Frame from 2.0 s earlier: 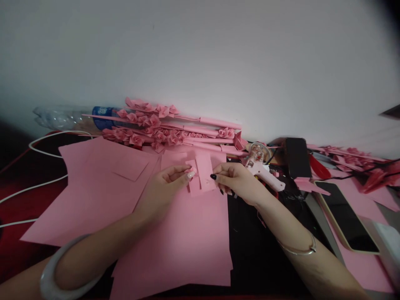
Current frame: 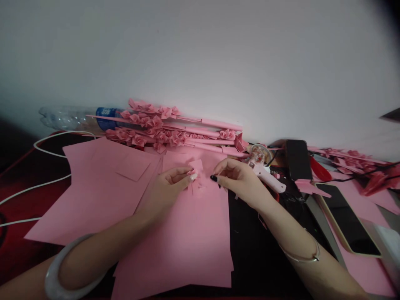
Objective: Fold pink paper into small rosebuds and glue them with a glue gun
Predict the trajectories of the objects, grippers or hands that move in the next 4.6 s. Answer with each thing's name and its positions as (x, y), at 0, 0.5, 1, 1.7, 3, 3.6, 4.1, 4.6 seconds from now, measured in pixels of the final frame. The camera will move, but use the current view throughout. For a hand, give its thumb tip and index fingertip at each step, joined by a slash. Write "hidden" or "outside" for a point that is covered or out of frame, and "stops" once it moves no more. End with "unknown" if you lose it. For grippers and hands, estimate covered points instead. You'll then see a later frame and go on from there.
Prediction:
small pink paper rosebud: (193, 172) (194, 174) (194, 173) (200, 182) (204, 188) (203, 186) (207, 194) (209, 199)
folded pink paper strips: (198, 179) (197, 181) (199, 181) (205, 182) (269, 156) stops
left hand: (196, 174)/(195, 172) (197, 175)/(195, 173) (196, 175)/(195, 172) (205, 186)/(201, 180) (207, 192)/(204, 187) (206, 191)/(204, 184) (209, 199)/(211, 194) (211, 205)/(214, 199)
right hand: (213, 177)/(215, 177) (204, 189)/(205, 192) (217, 172)/(223, 175) (211, 188)/(214, 196) (283, 148)/(275, 145) (224, 191)/(219, 188) (215, 205)/(216, 195) (213, 205)/(211, 201)

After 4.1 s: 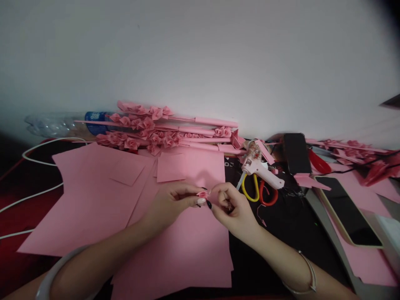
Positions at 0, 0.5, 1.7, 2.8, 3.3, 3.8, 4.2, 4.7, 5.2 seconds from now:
left hand: (205, 200)/(206, 195) (207, 206)/(210, 199) (206, 205)/(210, 199) (207, 204)/(215, 199) stops

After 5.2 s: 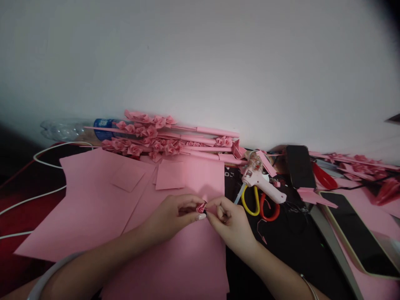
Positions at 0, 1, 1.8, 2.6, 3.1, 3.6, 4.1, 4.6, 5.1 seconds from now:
small pink paper rosebud: (201, 208) (201, 211) (202, 214) (202, 211) (203, 216) (203, 216) (204, 217) (203, 211) (201, 216)
left hand: (205, 215)/(206, 214) (204, 218)/(199, 214) (206, 221)/(199, 217) (206, 216)/(200, 216) (207, 223)/(199, 220) (207, 223)/(200, 220) (206, 224)/(202, 223) (206, 214)/(208, 214) (205, 223)/(202, 219)
right hand: (208, 212)/(205, 211) (207, 212)/(208, 214) (204, 210)/(213, 216) (210, 201)/(215, 211) (204, 210)/(215, 216) (205, 212)/(216, 215) (206, 216)/(217, 216) (214, 198)/(220, 209) (204, 213)/(210, 215)

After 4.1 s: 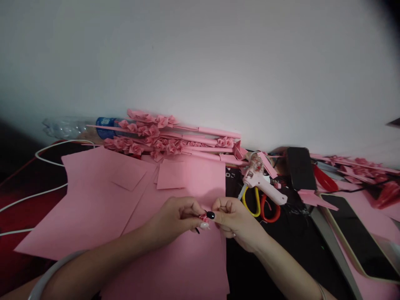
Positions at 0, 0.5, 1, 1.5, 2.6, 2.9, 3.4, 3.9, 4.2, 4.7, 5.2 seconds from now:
small pink paper rosebud: (204, 217) (203, 211) (202, 216) (203, 218) (204, 219) (204, 217) (204, 216) (203, 214) (204, 215) (203, 208) (203, 212)
left hand: (207, 224)/(203, 223) (207, 215)/(208, 215) (205, 223)/(203, 219) (205, 223)/(204, 225) (204, 220)/(206, 223) (203, 219)/(206, 223) (203, 218)/(206, 219) (204, 218)/(207, 221) (205, 220)/(209, 218) (207, 214)/(206, 210) (207, 219)/(206, 210)
right hand: (207, 216)/(217, 216) (215, 198)/(221, 210) (205, 213)/(210, 215) (202, 212)/(215, 218) (206, 213)/(217, 217) (206, 212)/(217, 215) (206, 214)/(217, 217) (206, 211)/(215, 213) (209, 211)/(218, 217) (212, 202)/(218, 211) (207, 209)/(211, 210)

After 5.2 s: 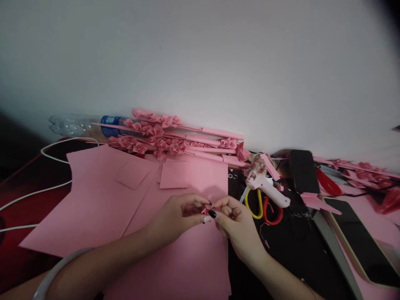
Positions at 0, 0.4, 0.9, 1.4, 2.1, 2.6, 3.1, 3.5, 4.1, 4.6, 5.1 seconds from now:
left hand: (210, 219)/(209, 211) (210, 222)/(206, 220) (210, 222)/(209, 222) (210, 221)/(209, 221) (209, 221)/(210, 220) (209, 216)/(209, 213) (205, 219)/(205, 214) (208, 222)/(207, 219) (208, 222)/(207, 218) (209, 222)/(208, 214) (208, 223)/(209, 216)
right hand: (210, 210)/(214, 211) (208, 209)/(217, 219) (210, 211)/(221, 217) (211, 211)/(220, 218) (212, 213)/(220, 217) (219, 199)/(226, 212) (207, 214)/(212, 212) (207, 213)/(216, 219) (207, 212)/(217, 217) (207, 214)/(217, 217) (208, 217)/(218, 220)

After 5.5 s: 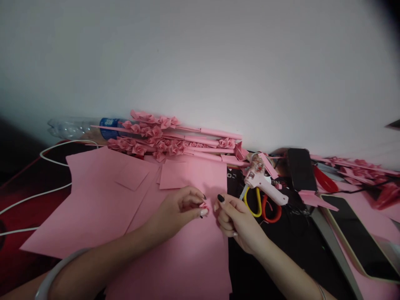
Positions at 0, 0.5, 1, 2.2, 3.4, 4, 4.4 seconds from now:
left hand: (208, 212)/(204, 203) (208, 210)/(206, 204) (207, 208)/(211, 202) (206, 212)/(214, 204) (201, 204)/(209, 204) (202, 207)/(210, 205) (199, 209)/(207, 205)
right hand: (219, 196)/(220, 209) (211, 207)/(212, 210) (213, 203)/(215, 207) (214, 207)/(214, 211) (211, 204)/(210, 207) (211, 207)/(212, 213) (211, 209)/(209, 214)

